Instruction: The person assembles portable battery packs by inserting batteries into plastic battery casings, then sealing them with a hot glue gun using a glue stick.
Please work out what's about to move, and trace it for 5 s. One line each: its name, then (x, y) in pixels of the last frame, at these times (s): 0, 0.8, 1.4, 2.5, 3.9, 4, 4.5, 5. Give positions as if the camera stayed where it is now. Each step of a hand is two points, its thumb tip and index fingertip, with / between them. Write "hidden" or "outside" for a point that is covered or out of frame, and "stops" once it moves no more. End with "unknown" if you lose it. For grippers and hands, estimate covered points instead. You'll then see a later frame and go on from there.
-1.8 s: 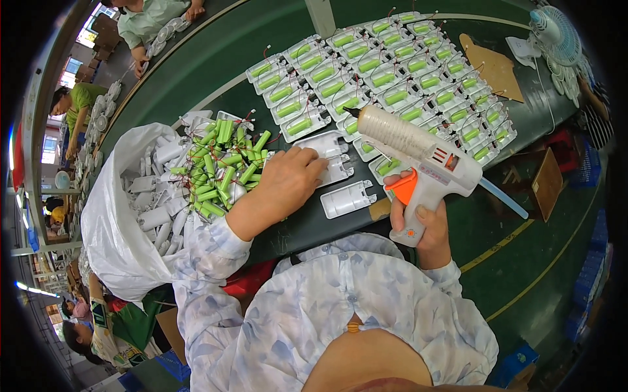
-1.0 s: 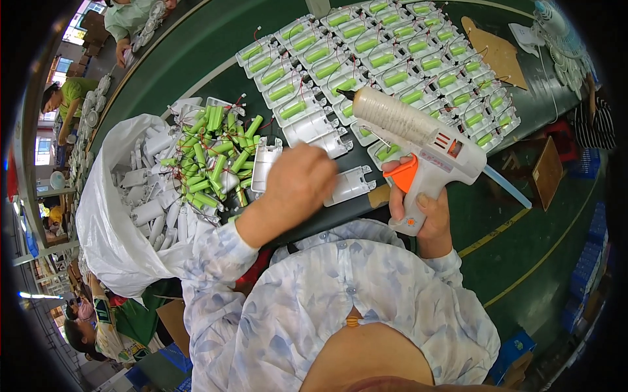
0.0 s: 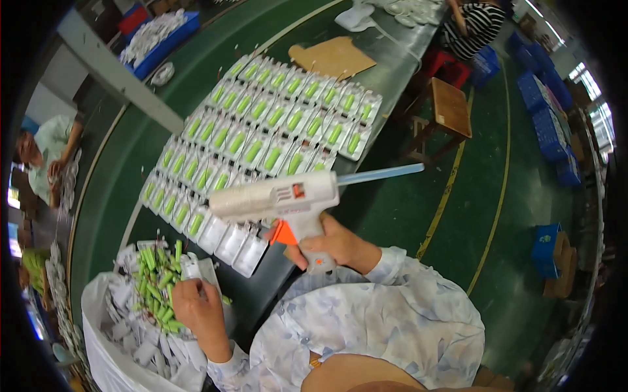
white hot glue gun: (285, 204) (294, 186) (263, 200) (274, 189) (269, 155) (265, 153) (259, 153) (267, 178)
white plastic battery casing: (191, 270) (273, 257) (272, 263) stops
white plastic battery casing: (208, 273) (208, 273) (207, 273) (248, 290) (223, 300) stops
green battery with wires: hidden hidden hidden hidden (124, 286) (112, 298) (150, 287) (166, 297)
left hand: (205, 282)/(204, 285) (273, 273)/(263, 269) (212, 292)/(208, 291) (258, 302)/(248, 306) (129, 289)/(128, 287) (119, 299)/(116, 296) (155, 298)/(149, 288) (162, 297)/(157, 292)
right hand: (304, 245)/(280, 218) (320, 231)/(288, 203) (284, 247)/(266, 231) (297, 235)/(275, 214) (298, 193)/(277, 178) (296, 194)/(275, 179) (289, 196)/(269, 178) (292, 220)/(271, 194)

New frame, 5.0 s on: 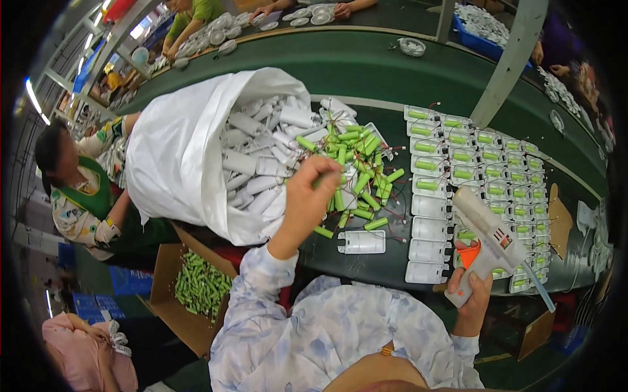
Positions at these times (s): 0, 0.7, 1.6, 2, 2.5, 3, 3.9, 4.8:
white hot glue gun: (491, 235) (472, 244) (470, 246) (470, 253) (472, 241) (472, 249) (463, 265) (468, 273)
green battery with wires: (337, 179) (428, 164) hidden hidden (424, 202) stops
green battery with wires: (376, 223) (376, 223) (376, 223) (376, 223) (376, 223) (381, 219) (390, 211) hidden
left hand: (337, 176)/(338, 169) (418, 165)/(420, 160) (434, 195)/(436, 190) (434, 202)/(437, 199) (424, 189)/(433, 181) (380, 216)/(379, 213) (394, 203)/(398, 197) (424, 220)/(436, 222)
right hand: (474, 273)/(473, 240) (461, 278)/(457, 265) (455, 278)/(451, 268) (455, 282)/(450, 271) (456, 275)/(452, 263) (456, 283)/(452, 267) (453, 296)/(449, 284) (452, 305)/(449, 287)

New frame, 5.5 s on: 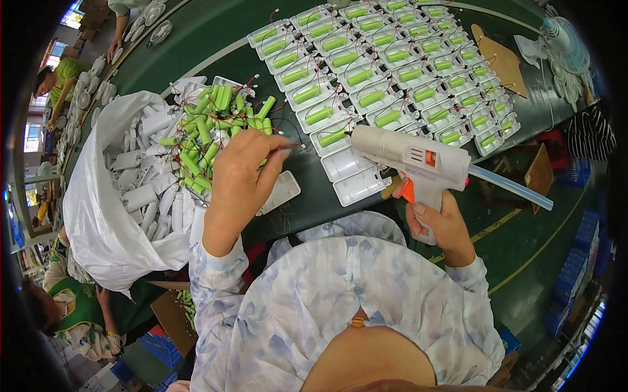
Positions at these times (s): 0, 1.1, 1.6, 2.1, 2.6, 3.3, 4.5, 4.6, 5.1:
white hot glue gun: (417, 160) (422, 179) (420, 189) (417, 184) (416, 186) (425, 195) (425, 191) (431, 190) (433, 198)
green battery with wires: hidden (274, 145) (268, 161) hidden hidden (347, 166) stops
left hand: (284, 152)/(283, 145) (257, 137)/(255, 134) (272, 155)/(268, 155) (292, 157)/(288, 153) (295, 157)/(293, 150) (345, 152)/(348, 147) (260, 161)/(261, 152) (263, 159)/(263, 152) (227, 131)/(228, 127)
right hand: (415, 204)/(404, 186) (424, 226)/(410, 205) (421, 235)/(411, 220) (419, 230)/(408, 215) (414, 231)/(399, 212) (425, 238)/(409, 218) (424, 236)/(411, 213) (430, 236)/(415, 211) (432, 245)/(416, 220)

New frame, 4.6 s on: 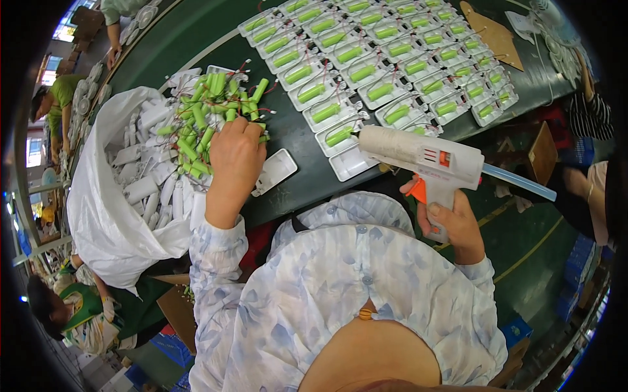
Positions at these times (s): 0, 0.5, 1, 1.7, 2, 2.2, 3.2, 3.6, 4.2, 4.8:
white hot glue gun: (428, 159) (431, 166) stops
green battery with wires: hidden (248, 124) (249, 131) (235, 124) (230, 121) (226, 119) (239, 124) stops
left hand: (258, 142)/(257, 134) (220, 114)/(221, 111) (233, 118)/(234, 110) (237, 131)/(238, 119) (240, 145)/(240, 137) (211, 134)/(210, 128) (213, 143)/(210, 140) (216, 146)/(212, 145) (217, 150)/(215, 146) (216, 157)/(216, 146)
right hand: (431, 205)/(415, 183) (434, 215)/(416, 191) (434, 221)/(419, 196) (434, 221)/(416, 198) (433, 221)/(415, 198) (435, 221)/(418, 196) (434, 218)/(418, 191) (435, 219)/(419, 191) (435, 219)/(419, 189) (437, 217)/(420, 186)

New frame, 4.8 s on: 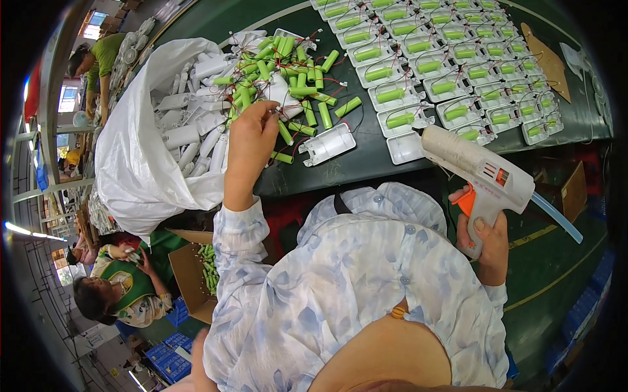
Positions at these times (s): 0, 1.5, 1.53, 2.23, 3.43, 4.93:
white hot glue gun: (483, 171) (482, 168) (482, 168) (483, 165) (478, 158) (474, 133)
green battery with wires: (303, 91) (309, 103) (309, 103) (274, 101) outside hidden
left hand: (271, 116)/(272, 105) (276, 126)/(281, 114) (278, 121)/(281, 110) (284, 101)/(279, 102) outside unknown
right hand: (479, 219)/(466, 187) (479, 215)/(466, 183) (479, 215)/(466, 183) (482, 212)/(466, 182) (476, 206)/(462, 176) (477, 182)/(461, 160)

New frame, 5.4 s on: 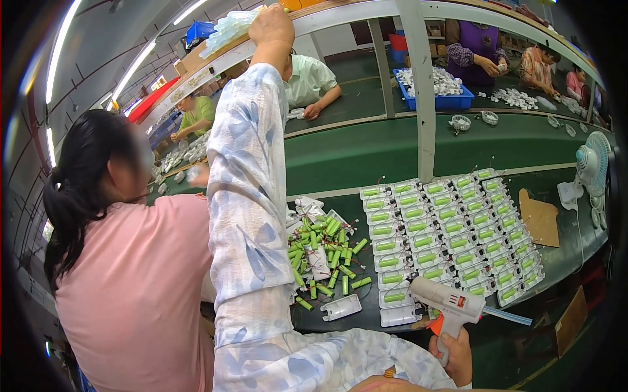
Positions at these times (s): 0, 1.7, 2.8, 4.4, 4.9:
white hot glue gun: (450, 301) (456, 300) (441, 338) (446, 346) (446, 338)
green battery with wires: (345, 284) (345, 284) (354, 315) hidden (397, 312)
left hand: (280, 11)/(270, 13) (217, 87)/(213, 92) (348, 303)/(360, 298) (400, 307)/(408, 304) (378, 322)/(380, 310)
right hand: (445, 335)/(437, 322) (452, 332)/(443, 316) (432, 368)/(433, 349) (435, 374)/(437, 354) (434, 368)/(432, 355)

